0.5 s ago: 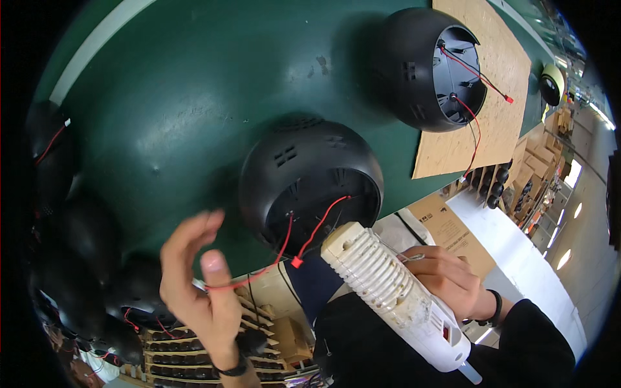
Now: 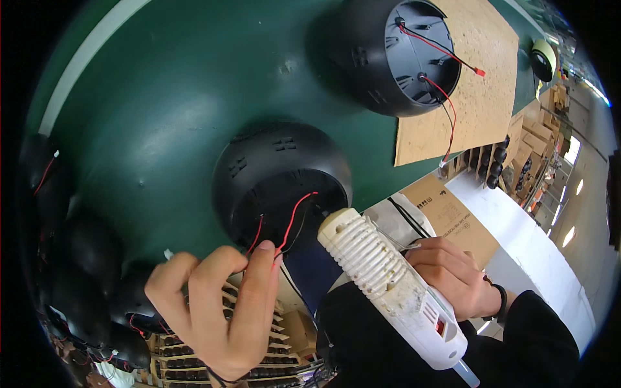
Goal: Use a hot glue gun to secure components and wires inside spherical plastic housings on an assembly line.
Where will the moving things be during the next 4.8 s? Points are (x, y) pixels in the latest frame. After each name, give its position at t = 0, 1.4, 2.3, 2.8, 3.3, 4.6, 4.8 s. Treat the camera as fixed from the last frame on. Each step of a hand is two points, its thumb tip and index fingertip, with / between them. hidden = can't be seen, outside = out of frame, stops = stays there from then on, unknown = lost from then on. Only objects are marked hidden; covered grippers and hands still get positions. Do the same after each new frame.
white hot glue gun: (396, 289) (383, 297) (419, 250) (447, 60) (474, 61) hidden hidden
black spherical housing with red wires: (282, 189) (282, 189) (282, 189) (293, 190) (293, 204) outside outside
black spherical housing with red wires: (399, 56) (399, 56) (399, 56) (399, 56) (387, 55) outside outside
left hand: (266, 265)/(266, 251) (250, 258)/(260, 237) (229, 277)/(178, 231) (315, 205)/(196, 169) (323, 196)/(220, 184) (313, 383)/(289, 381) outside
right hand: (410, 287)/(415, 267) (404, 306)/(415, 283) (413, 271)/(416, 244) (441, 98)/(455, 74) (372, 91)/outside outside outside

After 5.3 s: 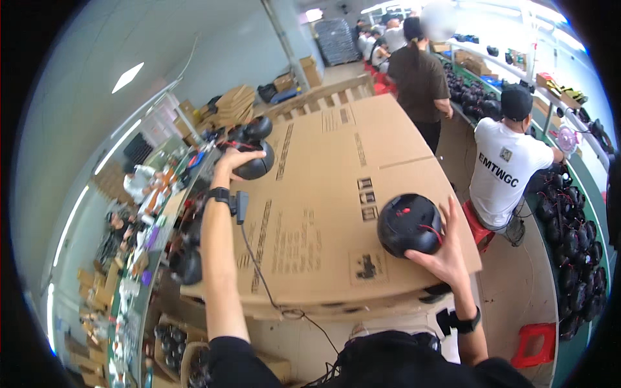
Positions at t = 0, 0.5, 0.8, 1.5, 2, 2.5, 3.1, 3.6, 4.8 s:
black spherical housing with red wires: (252, 159) (265, 141) (259, 138) (240, 141) (240, 141) (240, 141) hidden hidden hidden
black spherical housing with red wires: (409, 226) (425, 222) (427, 223) (352, 211) (289, 176) (257, 158) (255, 155) hidden hidden
left hand: (267, 155)/(253, 149) (282, 140)/(253, 138) (274, 139)/(250, 134) (347, 233)/(384, 171) (300, 186)/(309, 154) (268, 158)/(251, 129) (269, 160)/(259, 128) (327, 285)/(352, 267) unknown
right hand: (409, 255)/(453, 198) (433, 255)/(461, 208) (436, 255)/(464, 209) (370, 255)/(397, 218) (366, 260)/(371, 240) (365, 257)/(369, 239) (364, 258)/(366, 243) (435, 356)/(437, 352) unknown

